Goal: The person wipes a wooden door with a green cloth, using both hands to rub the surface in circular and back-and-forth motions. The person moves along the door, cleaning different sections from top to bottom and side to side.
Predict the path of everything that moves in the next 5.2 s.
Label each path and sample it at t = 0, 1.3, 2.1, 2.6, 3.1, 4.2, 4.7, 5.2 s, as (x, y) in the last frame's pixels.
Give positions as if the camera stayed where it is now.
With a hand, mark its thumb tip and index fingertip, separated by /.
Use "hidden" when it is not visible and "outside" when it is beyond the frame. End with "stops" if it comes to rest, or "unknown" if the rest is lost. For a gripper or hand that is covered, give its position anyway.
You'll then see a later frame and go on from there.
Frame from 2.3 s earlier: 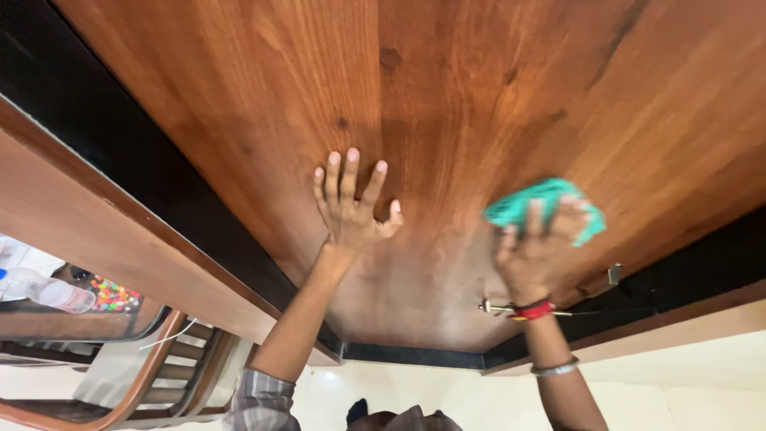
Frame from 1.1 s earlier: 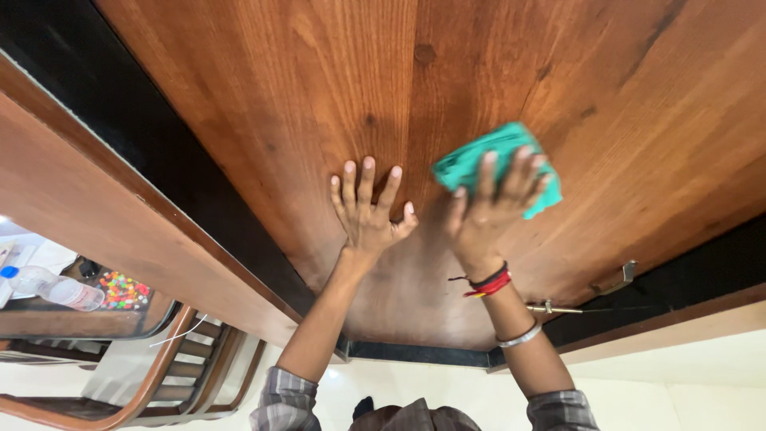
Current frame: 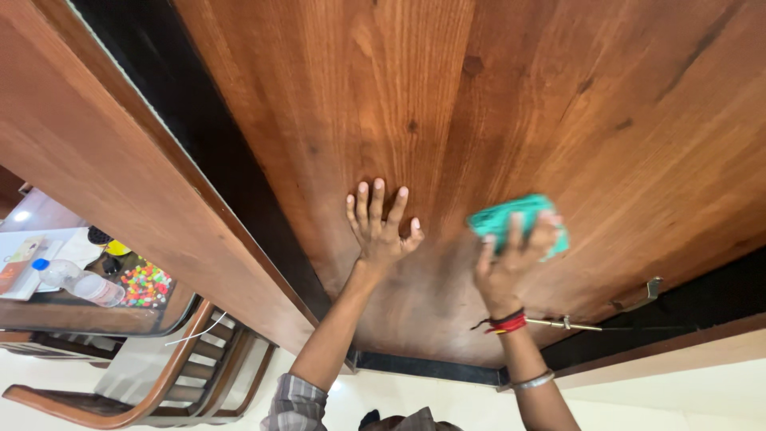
green cloth: (519, 227) (451, 192) (403, 203) (513, 190) (638, 200) (599, 217) (623, 192) (715, 186)
left hand: (416, 217)/(404, 188) (361, 203)/(349, 181) (339, 198)/(327, 172) (416, 211)/(412, 185) (465, 217)/(464, 194) (517, 215)/(517, 191) stops
right hand: (491, 233)/(520, 209) (422, 212)/(432, 179) (380, 218)/(385, 190) (486, 202)/(516, 176) (597, 208)/(652, 186) (566, 225)/(606, 202) (579, 201)/(639, 181) (659, 200)/(738, 181)

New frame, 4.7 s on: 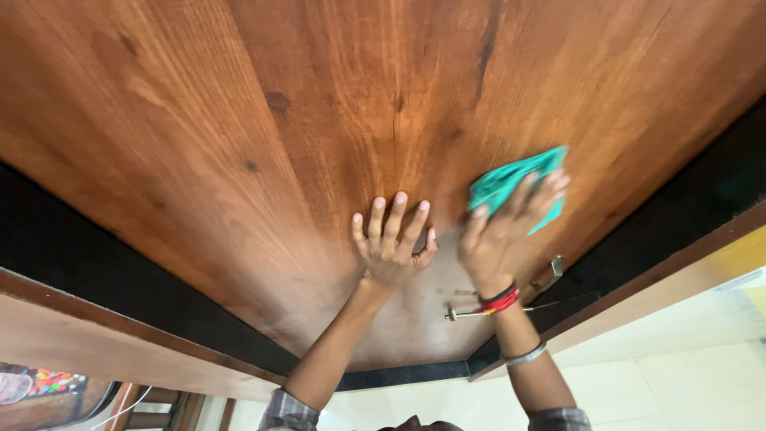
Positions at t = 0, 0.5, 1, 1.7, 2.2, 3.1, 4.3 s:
green cloth: (521, 190) (599, 173) (617, 195) (634, 170) (607, 185) (489, 190) (520, 170)
left hand: (430, 228)/(424, 201) (430, 230)/(424, 204) (426, 228)/(419, 204) (426, 230)/(418, 206) (425, 232)/(417, 208) (423, 233)/(415, 209) (373, 224)/(347, 193)
right hand: (484, 204)/(533, 177) (554, 193)/(618, 166) (574, 209)/(635, 186) (589, 189)/(657, 161) (562, 202)/(628, 172) (453, 214)/(471, 177) (475, 189)/(522, 152)

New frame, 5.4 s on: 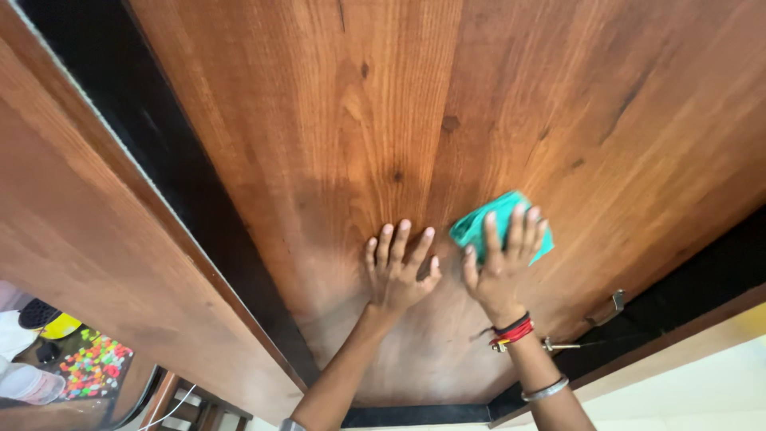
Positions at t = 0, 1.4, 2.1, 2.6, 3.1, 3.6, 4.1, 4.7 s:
green cloth: (503, 230) (521, 201) (472, 212) (436, 239) (405, 213) (412, 194) (422, 222) (341, 250)
left hand: (434, 256)/(431, 230) (362, 231)/(345, 196) (361, 237)/(345, 203) (359, 238)/(344, 205) (352, 242)/(342, 210) (342, 250)/(330, 221) (332, 250)/(320, 221) (304, 309)/(263, 258)
right hand: (472, 245)/(492, 214) (482, 210)/(529, 176) (436, 222)/(476, 192) (413, 252)/(430, 222) (381, 232)/(386, 197) (385, 212)/(399, 174) (398, 233)/(412, 200) (325, 280)/(301, 254)

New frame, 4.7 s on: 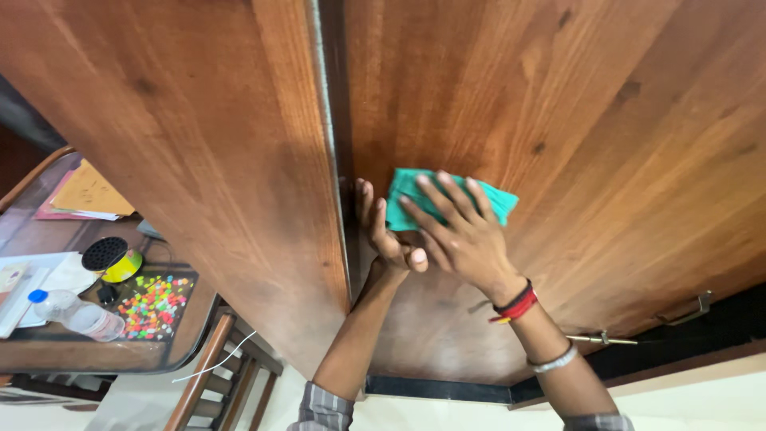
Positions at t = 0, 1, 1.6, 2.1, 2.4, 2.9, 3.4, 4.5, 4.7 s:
green cloth: (448, 200) (629, 209) (699, 192) outside outside outside outside outside outside
left hand: (415, 257)/(378, 199) (431, 213)/(412, 184) (535, 218)/(531, 182) (636, 183)/(651, 142) (632, 184)/(647, 143) (650, 188)/(653, 146) (701, 200)/(732, 164) (695, 209)/(717, 178) (697, 211)/(718, 181)
right hand: (425, 231)/(406, 200) (586, 218)/(636, 188) (644, 205)/(698, 169) (716, 204)/outside (762, 181)/outside outside outside outside (734, 209)/outside

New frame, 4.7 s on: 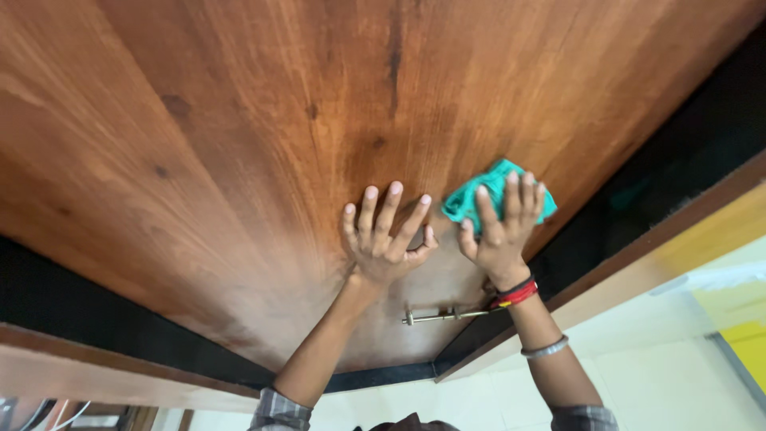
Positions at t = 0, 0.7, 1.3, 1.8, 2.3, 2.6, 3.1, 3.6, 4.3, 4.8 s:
green cloth: (499, 199) (461, 201) (389, 196) (170, 236) (91, 276) (165, 259) (101, 251) (133, 257) (96, 246) outside
left hand: (427, 223)/(427, 196) (413, 227)/(401, 207) (379, 293)/(337, 259) (223, 263)/(174, 234) (170, 276)/(80, 258) (233, 281)/(190, 242) (173, 260)/(130, 224) (199, 265)/(129, 239) (171, 264)/(100, 227) outside
right hand: (463, 216)/(480, 182) (426, 225)/(426, 196) (367, 235)/(374, 192) (268, 249)/(210, 229) (205, 242)/(133, 203) (211, 247)/(140, 204) (211, 243)/(129, 205) (184, 251)/(87, 201) (207, 245)/(127, 195) (184, 268)/(104, 234)

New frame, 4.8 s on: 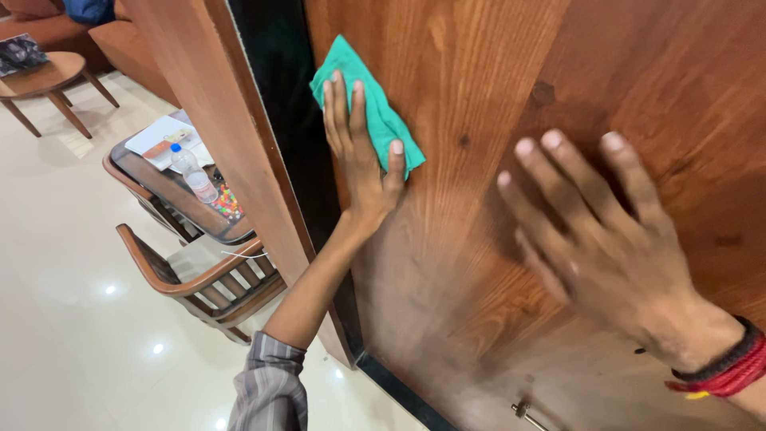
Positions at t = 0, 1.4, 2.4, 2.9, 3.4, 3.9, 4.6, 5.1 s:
green cloth: (364, 110) (434, 197) (380, 148) (405, 112) (427, 205) (383, 141) (389, 111) (447, 220)
left hand: (406, 146)/(365, 94) (469, 236)/(449, 180) (413, 176)/(375, 127) (439, 156)/(415, 95) (459, 240)/(444, 192) (419, 175)/(385, 123) (430, 153)/(391, 93) (474, 256)/(469, 211)
right hand: (519, 239)/(501, 183) (555, 237)/(539, 177) (556, 234)/(539, 168) (559, 237)/(544, 181) (559, 236)/(543, 176) (562, 235)/(548, 177) (554, 239)/(536, 176) (555, 234)/(539, 176)

